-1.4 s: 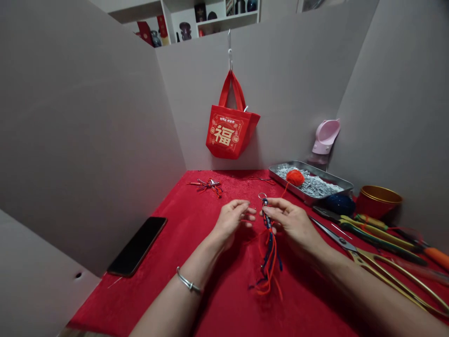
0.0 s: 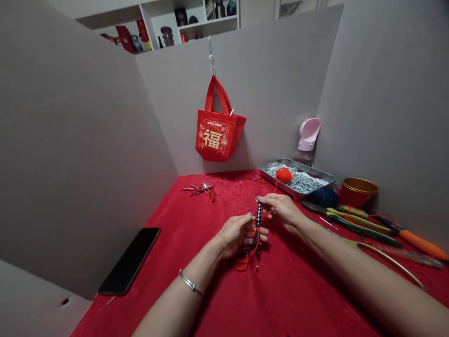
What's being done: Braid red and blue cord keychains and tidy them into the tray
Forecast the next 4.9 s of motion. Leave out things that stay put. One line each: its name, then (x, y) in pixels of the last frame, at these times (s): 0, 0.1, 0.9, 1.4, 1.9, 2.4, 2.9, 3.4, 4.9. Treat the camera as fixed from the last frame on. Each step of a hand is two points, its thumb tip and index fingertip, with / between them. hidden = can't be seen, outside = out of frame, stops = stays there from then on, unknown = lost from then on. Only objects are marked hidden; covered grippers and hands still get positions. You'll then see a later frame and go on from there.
blue beaded cord keychain: (257, 229) (255, 229) (248, 226) (244, 215) (242, 213) (241, 220) (242, 223) (237, 228) (238, 226)
left hand: (254, 214)/(264, 222) (253, 206)/(262, 216) (253, 216)/(256, 221) (247, 210)/(247, 208) (241, 205)/(244, 207) (245, 213)/(244, 210) (246, 220)/(246, 210) (242, 222)/(241, 212) (243, 221)/(243, 213)
right hand: (257, 199)/(262, 204) (252, 198)/(259, 203) (239, 197)/(246, 201) (242, 188)/(246, 194) (249, 195)/(244, 199) (247, 220)/(245, 217) (252, 219)/(250, 217) (269, 200)/(266, 198) unknown

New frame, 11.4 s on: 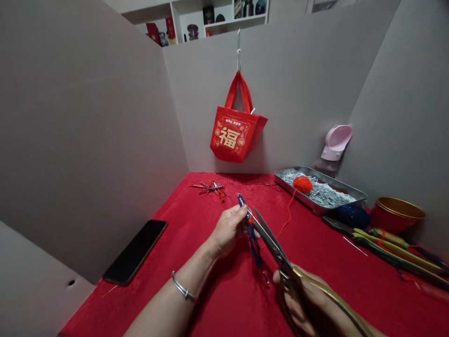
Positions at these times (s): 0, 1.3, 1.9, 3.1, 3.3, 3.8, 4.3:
blue beaded cord keychain: (250, 227) (254, 218) (256, 221) (260, 232) (259, 233) (256, 225) (244, 213)
gold-handled scissors: (290, 273) (332, 272) (333, 298) stops
left hand: (248, 205)/(251, 218) (256, 211)/(258, 216) (262, 217)/(266, 225) (269, 245)/(268, 230) (267, 242)/(266, 224) (261, 227)/(257, 211) (246, 213)/(241, 202)
right hand: (295, 271)/(273, 282) (334, 278)/(327, 269) (262, 231)/(262, 237) (267, 232)/(270, 241) (266, 231)/(268, 240) (265, 234)/(261, 230) (266, 241)/(273, 245)

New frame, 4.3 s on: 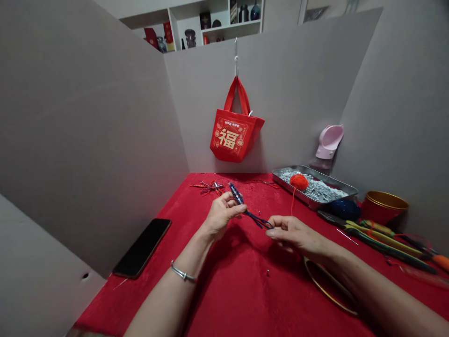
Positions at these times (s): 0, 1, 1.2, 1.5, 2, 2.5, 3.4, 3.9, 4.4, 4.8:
blue beaded cord keychain: (244, 208) (261, 220) (264, 217) (267, 219) (264, 221) (271, 223) (259, 219) (253, 214) stops
gold-handled scissors: (318, 270) (318, 270) (318, 270) (318, 270) (318, 270) (318, 270) (327, 267) (304, 281) (283, 261) (283, 261)
left hand: (247, 207)/(241, 198) (269, 224)/(263, 213) (268, 221)/(267, 213) (274, 225)/(274, 226) (270, 217)/(265, 227) (272, 218)/(267, 228) (266, 222)/(265, 224) (258, 216)/(260, 218) stops
right hand: (265, 231)/(271, 236) (266, 241)/(269, 242) (269, 234)/(277, 245) (271, 236)/(277, 246) (269, 248)/(272, 237) (419, 252)/(415, 257) (339, 280)/(320, 252) (298, 309)/(298, 274) (276, 297)/(285, 260) (277, 293)/(281, 267)

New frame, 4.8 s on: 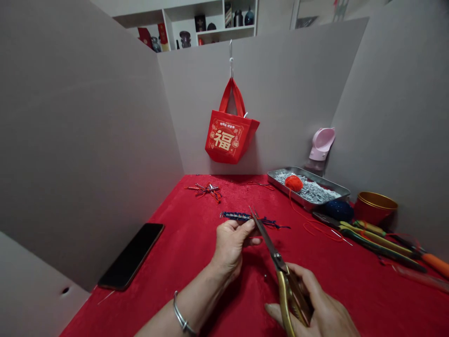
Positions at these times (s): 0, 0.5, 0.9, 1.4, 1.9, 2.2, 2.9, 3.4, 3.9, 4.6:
blue beaded cord keychain: (249, 218) (250, 217) (250, 218) (250, 218) (250, 219) (250, 218) (251, 218) (253, 223) (254, 225) (261, 232)
gold-handled scissors: (283, 270) (283, 271) (284, 273) (284, 274) (283, 274) (283, 274) (285, 276) (331, 271) (320, 264) (333, 268)
left hand: (254, 220)/(256, 220) (255, 220)/(257, 221) (256, 219)/(258, 221) (257, 220)/(258, 222) (257, 221)/(257, 222) (256, 220)/(257, 221) (257, 221)/(258, 223) (260, 225)/(259, 223) (264, 230)/(263, 230) (267, 235)/(269, 232)

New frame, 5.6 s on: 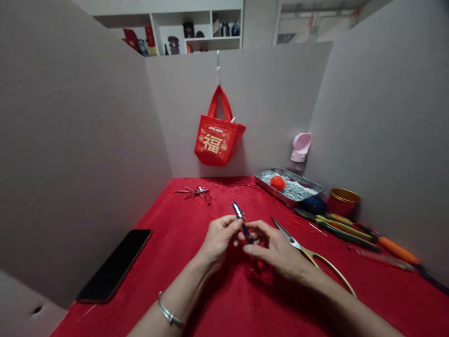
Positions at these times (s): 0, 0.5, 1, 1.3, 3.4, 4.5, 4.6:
blue beaded cord keychain: (245, 229) (248, 231) (247, 226) (246, 226) (258, 232) (298, 240) (298, 242)
slim pinkish lighter: (385, 258) (385, 258) (385, 258) (385, 258) hidden (338, 245) (334, 241)
left hand: (242, 218)/(246, 226) (251, 223)/(250, 225) (249, 219)/(247, 218) (248, 219)/(246, 221) (263, 230)/(266, 235) (305, 244)/(306, 247) (305, 245)/(306, 247)

